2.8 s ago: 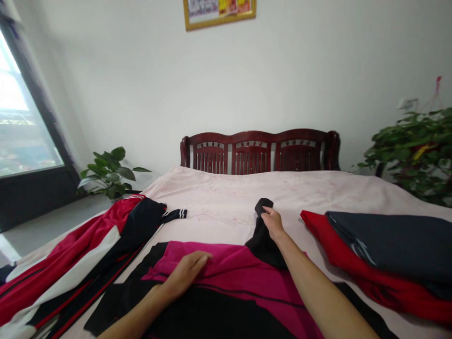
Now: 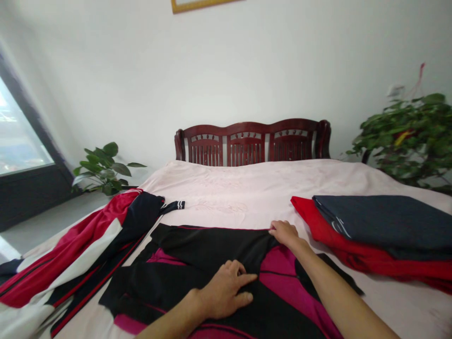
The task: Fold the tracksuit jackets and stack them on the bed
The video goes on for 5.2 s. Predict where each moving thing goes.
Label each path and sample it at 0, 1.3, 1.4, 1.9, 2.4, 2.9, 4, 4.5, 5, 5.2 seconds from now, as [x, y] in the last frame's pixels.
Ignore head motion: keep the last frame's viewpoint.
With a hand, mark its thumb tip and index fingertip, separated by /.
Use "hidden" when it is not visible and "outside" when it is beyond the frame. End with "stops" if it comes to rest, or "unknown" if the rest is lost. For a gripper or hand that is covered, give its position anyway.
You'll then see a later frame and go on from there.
magenta and black tracksuit jacket: [226, 278] [221, 283] [221, 282] [221, 282] [225, 282] [227, 283] [248, 290] [258, 292] [262, 292] [261, 289]
left hand: [254, 302]/[260, 278] [176, 249]/[179, 235] [175, 249]/[179, 235] [175, 249]/[179, 235] [176, 249]/[178, 236] [136, 250]/[139, 248] [218, 247]/[208, 225] [249, 275]/[243, 251] [199, 244]/[199, 241] [217, 232]/[215, 230]
right hand: [273, 229]/[273, 230] [322, 270]/[312, 256] [341, 277]/[335, 267] [366, 313]/[360, 319] [299, 279]/[303, 262] [200, 270]/[206, 245] unknown

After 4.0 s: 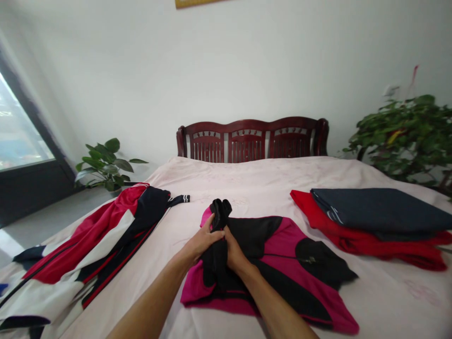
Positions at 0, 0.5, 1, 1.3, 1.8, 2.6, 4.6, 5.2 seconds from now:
magenta and black tracksuit jacket: [254, 266] [264, 270] [268, 268] [266, 265] [263, 265] [240, 257] [253, 265] [392, 171]
left hand: [228, 230]/[217, 213] [254, 256]/[247, 236] [208, 230]/[208, 228] [224, 220]/[221, 220] [218, 217]/[218, 220] [231, 226]/[227, 209] [215, 257]/[214, 248] [221, 262]/[220, 257]

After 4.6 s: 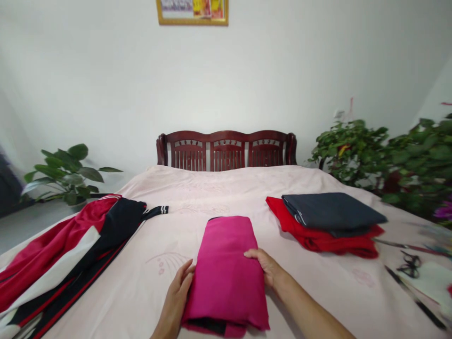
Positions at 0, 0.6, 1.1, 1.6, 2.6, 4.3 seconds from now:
magenta and black tracksuit jacket: [227, 273] [335, 178] [325, 197] [308, 230] stops
red, white and navy tracksuit jacket: [60, 252] [60, 252] [60, 252] [60, 252] [60, 252] [79, 252]
left hand: [191, 270]/[191, 260] [198, 274]/[198, 269] [201, 278]/[201, 274] [186, 281]/[186, 263] [177, 272]/[173, 257] [99, 200]/[113, 201]
right hand: [245, 255]/[239, 253] [339, 185]/[339, 179] unknown

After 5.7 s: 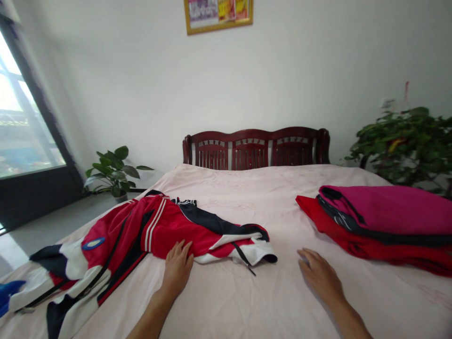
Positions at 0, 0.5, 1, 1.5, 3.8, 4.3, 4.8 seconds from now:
red, white and navy tracksuit jacket: hidden [202, 233] [202, 233] [200, 231] [256, 250] [251, 225] [244, 230]
right hand: [303, 259]/[298, 251] [303, 259]/[298, 251] [299, 260]/[294, 252] [250, 238]/[253, 229] [320, 211]/[318, 211] unknown

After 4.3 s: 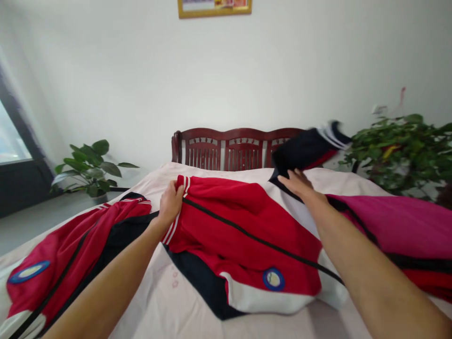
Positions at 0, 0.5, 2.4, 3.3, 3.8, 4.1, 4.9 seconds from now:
red, white and navy tracksuit jacket: [244, 240] [236, 248] [232, 268] [227, 263] [224, 272] [226, 277] [232, 269]

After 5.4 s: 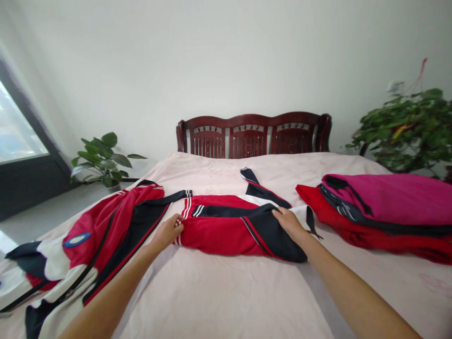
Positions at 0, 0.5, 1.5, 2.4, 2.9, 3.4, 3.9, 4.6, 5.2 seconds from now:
red, white and navy tracksuit jacket: [239, 224] [238, 226] [238, 229] [236, 231] [238, 232] [239, 232] [242, 234] stops
left hand: [181, 226]/[183, 225] [217, 248]/[223, 236] [213, 235]/[217, 223] [227, 228]/[228, 227] [214, 215]/[214, 218] [188, 230]/[181, 216] [201, 233]/[205, 220] [194, 183]/[194, 183] [178, 245]/[192, 240]
right hand: [273, 210]/[270, 212] [262, 247]/[259, 237] [291, 233]/[284, 226] [313, 238]/[307, 237] [302, 238]/[301, 237] unknown

